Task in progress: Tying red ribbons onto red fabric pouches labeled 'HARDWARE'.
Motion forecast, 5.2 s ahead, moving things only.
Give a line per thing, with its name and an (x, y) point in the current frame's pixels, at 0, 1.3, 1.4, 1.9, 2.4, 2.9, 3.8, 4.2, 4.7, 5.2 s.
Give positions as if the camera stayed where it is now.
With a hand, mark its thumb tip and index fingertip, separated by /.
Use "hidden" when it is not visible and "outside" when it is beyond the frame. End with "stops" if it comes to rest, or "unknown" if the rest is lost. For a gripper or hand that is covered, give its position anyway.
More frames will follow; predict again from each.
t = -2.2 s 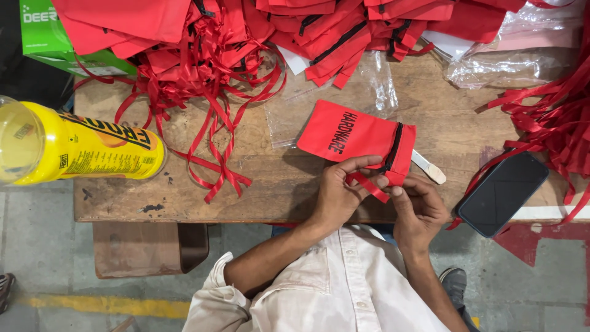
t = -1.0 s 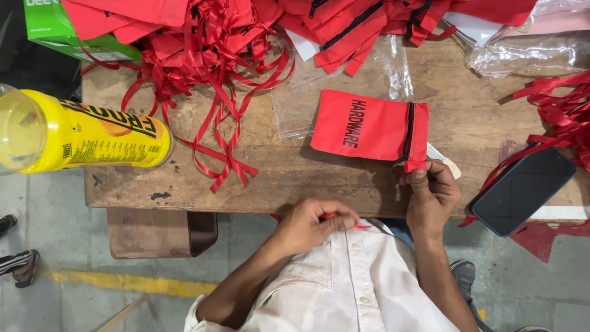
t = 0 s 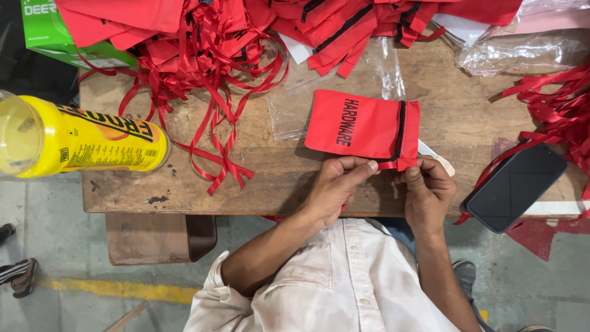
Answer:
red HARDWARE pouch: (363, 126) (364, 125) (365, 125) (366, 124) (366, 124) (364, 124) (365, 123) (369, 133) (330, 124) (319, 149)
red satin ribbon: (385, 166) (386, 165) (388, 165) (390, 164) (392, 165) (393, 165) (415, 167) (401, 179) (334, 183) (326, 186)
left hand: (371, 166)/(376, 170) (381, 164)/(381, 165) (382, 164)/(382, 165) (385, 162)/(384, 165) (388, 162)/(388, 162) (393, 162)/(388, 165) (399, 161)/(391, 161) (386, 169)/(381, 172) (324, 168)/(333, 176) (311, 197)/(324, 192)
right hand: (413, 167)/(411, 162) (413, 167)/(409, 166) (418, 166)/(411, 168) (411, 166)/(415, 163) (404, 171)/(416, 152) (420, 177)/(427, 164) (419, 171)/(426, 168) (408, 185)/(411, 183) (345, 206)/(347, 200) (335, 226)/(333, 215)

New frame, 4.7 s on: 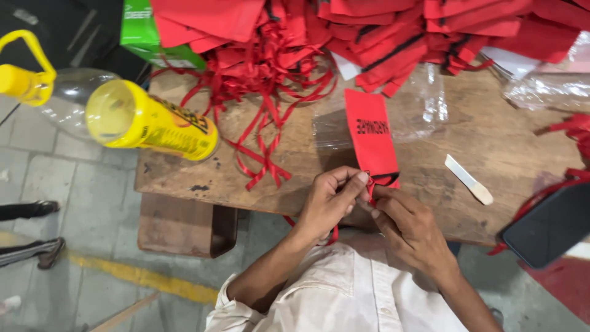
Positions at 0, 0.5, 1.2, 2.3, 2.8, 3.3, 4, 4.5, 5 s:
red HARDWARE pouch: (372, 136) (364, 153) (375, 223) (390, 212) (387, 221) (406, 221) (383, 222) (399, 219) (383, 228)
red satin ribbon: (369, 191) (364, 189) (368, 201) (387, 195) (392, 195) (397, 196) (384, 188) (386, 189) (388, 195)
left hand: (361, 176)/(368, 185) (350, 196)/(362, 194) (367, 215)/(364, 199) (373, 199)/(382, 201) (380, 197)/(388, 192) (382, 213)/(388, 199) (381, 205)/(387, 192) (385, 203)/(381, 191) (382, 199)/(386, 181)
right hand: (377, 214)/(379, 209) (367, 229)/(367, 217) (382, 198)/(383, 188) (390, 198)/(400, 176) (395, 200)/(405, 191) (437, 185)/(440, 189) (397, 205)/(392, 199) (401, 193)/(395, 180) (399, 185)/(391, 178)

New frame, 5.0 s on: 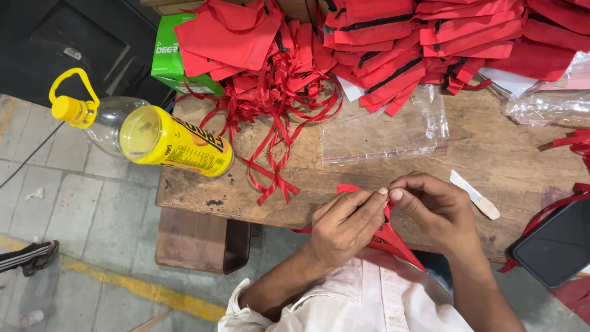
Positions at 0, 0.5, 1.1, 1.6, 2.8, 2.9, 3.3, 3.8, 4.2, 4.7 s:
red HARDWARE pouch: (385, 238) (394, 239) (388, 233) (389, 226) (457, 133) stops
red satin ribbon: (387, 205) (391, 209) (389, 202) (388, 197) (383, 197) (380, 207) (364, 210) (401, 186) (406, 180) (412, 180)
small knife with pale handle: (475, 196) (475, 196) (475, 196) (475, 196) (476, 190) (474, 197) (471, 210) (442, 239) (408, 233) (432, 238)
left hand: (381, 208)/(383, 190) (385, 204)/(385, 196) (377, 196)/(384, 201) (376, 194)/(375, 192) (358, 228)/(355, 213) (348, 244)/(344, 223) (307, 250)/(308, 247) (390, 243)/(415, 213) (395, 200)/(424, 202) (389, 195)/(428, 196)
right hand: (398, 196)/(391, 189) (395, 201)/(384, 191) (391, 215)/(408, 195) (414, 212)/(415, 208) (462, 205)/(481, 192) (465, 210)/(480, 201) (462, 224)/(480, 225) (444, 255)/(453, 245) (411, 242)/(416, 235) (433, 248)/(437, 239)

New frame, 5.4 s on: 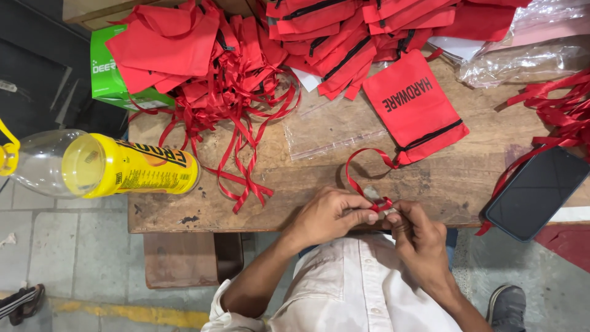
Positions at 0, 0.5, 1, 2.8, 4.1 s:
red HARDWARE pouch: (414, 106) (414, 106) (414, 106) (165, 62) (164, 39)
red satin ribbon: (350, 175) (343, 170) (329, 173) (220, 47) hidden
small knife with pale handle: (383, 205) (388, 205) (391, 201) (373, 183) (373, 183)
left hand: (375, 219)/(373, 211) (375, 218)/(365, 200) (363, 225)/(355, 195) (275, 176)/(267, 163) (278, 169)/(272, 155)
right hand: (392, 217)/(394, 207) (393, 212)/(394, 208) (398, 209)/(395, 209) (217, 18)/(194, 28) (344, 4)/outside

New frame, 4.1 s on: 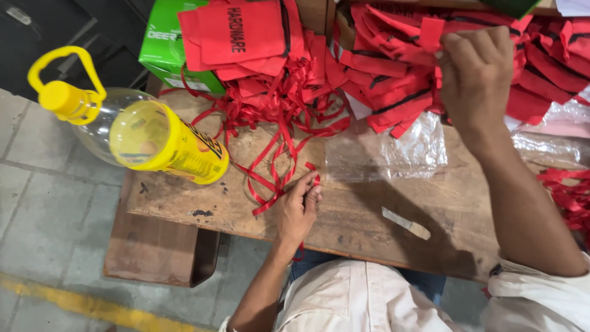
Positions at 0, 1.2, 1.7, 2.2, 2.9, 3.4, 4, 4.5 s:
small knife with pale handle: (406, 223) (403, 226) (499, 192) stops
red satin ribbon length: (313, 175) (365, 198) (392, 211) (443, 231) (425, 244) (422, 247) (425, 252) (414, 247)
red HARDWARE pouch: (433, 35) (421, 166) (421, 166) (421, 166) (403, 180) (401, 183) stops
small stack of red HARDWARE pouches: (406, 39) (403, 96) stops
left hand: (318, 187)/(315, 172) (364, 211)/(363, 195) (389, 222)/(388, 199) (424, 245)/(418, 202) (407, 232)/(427, 228) (406, 232)/(413, 224) (405, 231)/(409, 225) (404, 235)/(407, 226)
right hand: (450, 59)/(448, 50) (415, 244)/(417, 227) (497, 199)/(517, 186) (436, 237)/(424, 229) (442, 228)/(429, 223) (431, 221)/(420, 216) (433, 226)/(420, 225) (426, 254)/(418, 269)

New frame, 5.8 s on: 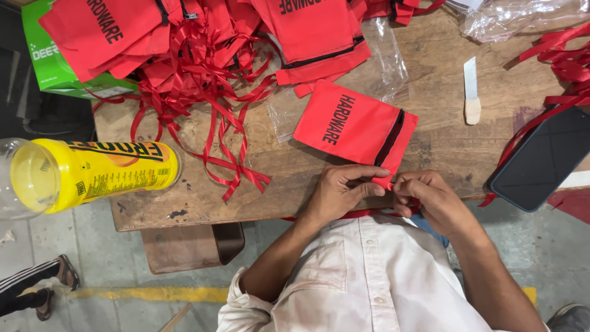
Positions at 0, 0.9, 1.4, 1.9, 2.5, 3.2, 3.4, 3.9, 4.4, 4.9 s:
red satin ribbon length: (389, 187) (383, 185) (370, 178) (376, 183) (365, 179) (351, 188) (340, 184) (360, 194) (334, 202) (347, 167)
red HARDWARE pouch: (355, 128) (354, 129) (358, 128) (350, 132) (345, 136) (377, 163) (362, 135) (338, 177) (355, 195) (370, 160)
left hand: (381, 190)/(384, 173) (373, 183)/(380, 162) (366, 179)/(361, 147) (380, 195)/(375, 181) (353, 200)/(359, 191) (337, 213)/(349, 199) (324, 204)/(345, 195) (347, 205)/(361, 191) (351, 200)/(346, 186) (335, 188)/(336, 169)
right hand: (402, 186)/(404, 200) (389, 182)/(388, 183) (378, 189)/(376, 169) (381, 176)/(382, 166) (397, 167)/(392, 160) (393, 205)/(387, 194) (391, 199)/(386, 191) (369, 218)/(356, 217) (360, 186)/(351, 169) (366, 167)/(355, 156)

